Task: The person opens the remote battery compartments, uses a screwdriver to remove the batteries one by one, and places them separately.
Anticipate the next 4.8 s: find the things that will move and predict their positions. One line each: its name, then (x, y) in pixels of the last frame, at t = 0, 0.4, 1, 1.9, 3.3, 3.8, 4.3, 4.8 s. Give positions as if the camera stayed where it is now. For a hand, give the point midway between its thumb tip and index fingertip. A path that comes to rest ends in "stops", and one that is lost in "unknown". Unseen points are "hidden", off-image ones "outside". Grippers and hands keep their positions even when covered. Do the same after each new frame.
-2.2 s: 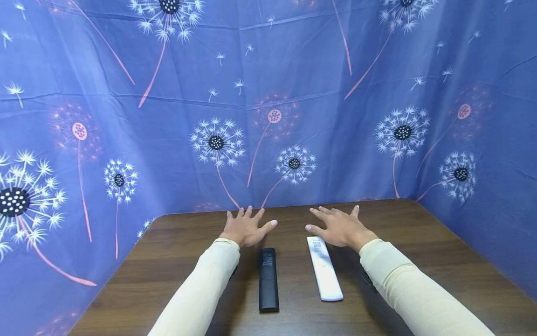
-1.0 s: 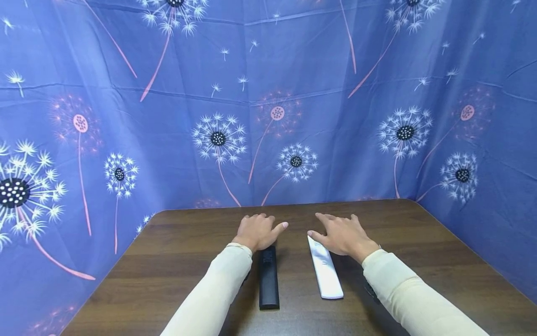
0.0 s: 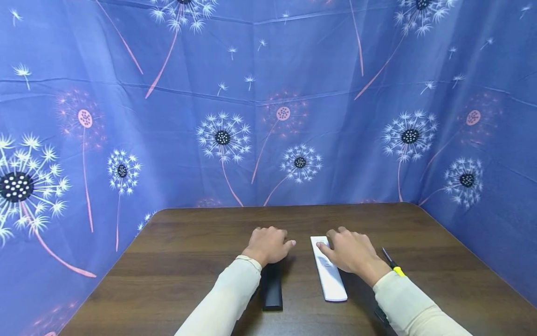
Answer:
left hand: (296, 242) (303, 245) (311, 253) (327, 257) (331, 249) (333, 249) (330, 245) (328, 239)
right hand: (331, 244) (332, 248) (333, 259) (339, 273) (337, 278) (334, 277) (335, 275) (336, 269)

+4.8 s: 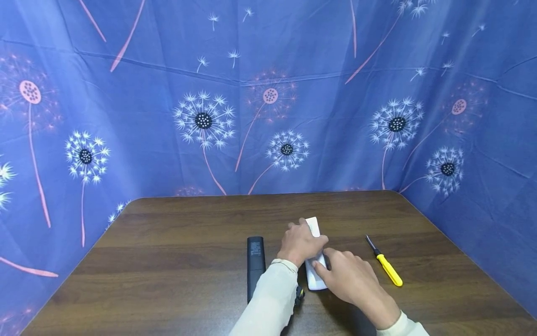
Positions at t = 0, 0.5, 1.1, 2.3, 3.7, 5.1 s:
white remote control: (315, 256) (320, 252) (323, 243) (316, 241) (313, 242) (308, 243)
white battery cover: hidden (321, 269) (325, 260) (319, 258) (317, 259) (311, 262)
left hand: (316, 231) (318, 227) (321, 220) (314, 211) (310, 213) (309, 214)
right hand: (324, 262) (329, 255) (330, 252) (323, 251) (320, 251) (314, 251)

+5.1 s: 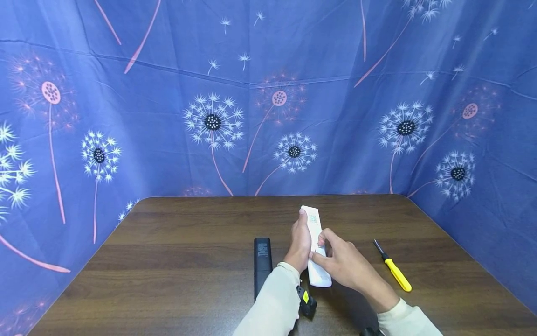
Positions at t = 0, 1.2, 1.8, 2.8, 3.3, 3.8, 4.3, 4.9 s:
white battery cover: (319, 264) (320, 263) (319, 260) (327, 255) (340, 260) (349, 274) (353, 287) (359, 297)
right hand: (321, 253) (327, 251) (326, 247) (333, 242) (345, 244) (350, 259) (352, 273) (353, 284)

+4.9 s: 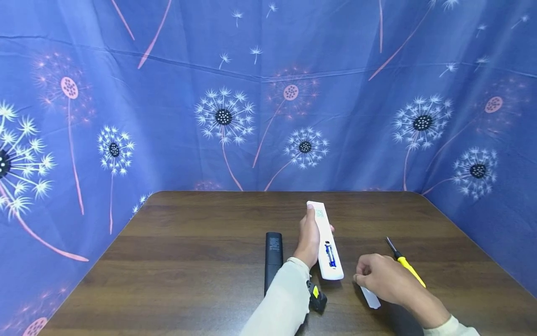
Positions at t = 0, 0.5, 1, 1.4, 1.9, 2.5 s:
right hand: (365, 283) (365, 285) (365, 285) (365, 278) (374, 269) (394, 260)

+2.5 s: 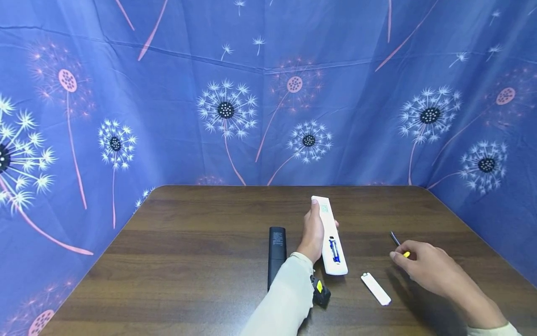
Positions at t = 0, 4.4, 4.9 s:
right hand: (400, 256) (413, 267) unknown

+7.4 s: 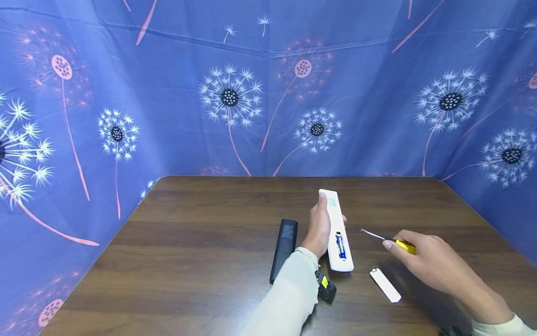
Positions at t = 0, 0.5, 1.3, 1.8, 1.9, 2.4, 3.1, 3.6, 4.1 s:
yellow-handled screwdriver: (399, 244) (389, 250) (382, 261) (381, 261) (381, 261) (378, 261) stops
right hand: (398, 248) (390, 255) (382, 269) (378, 269) (377, 268) stops

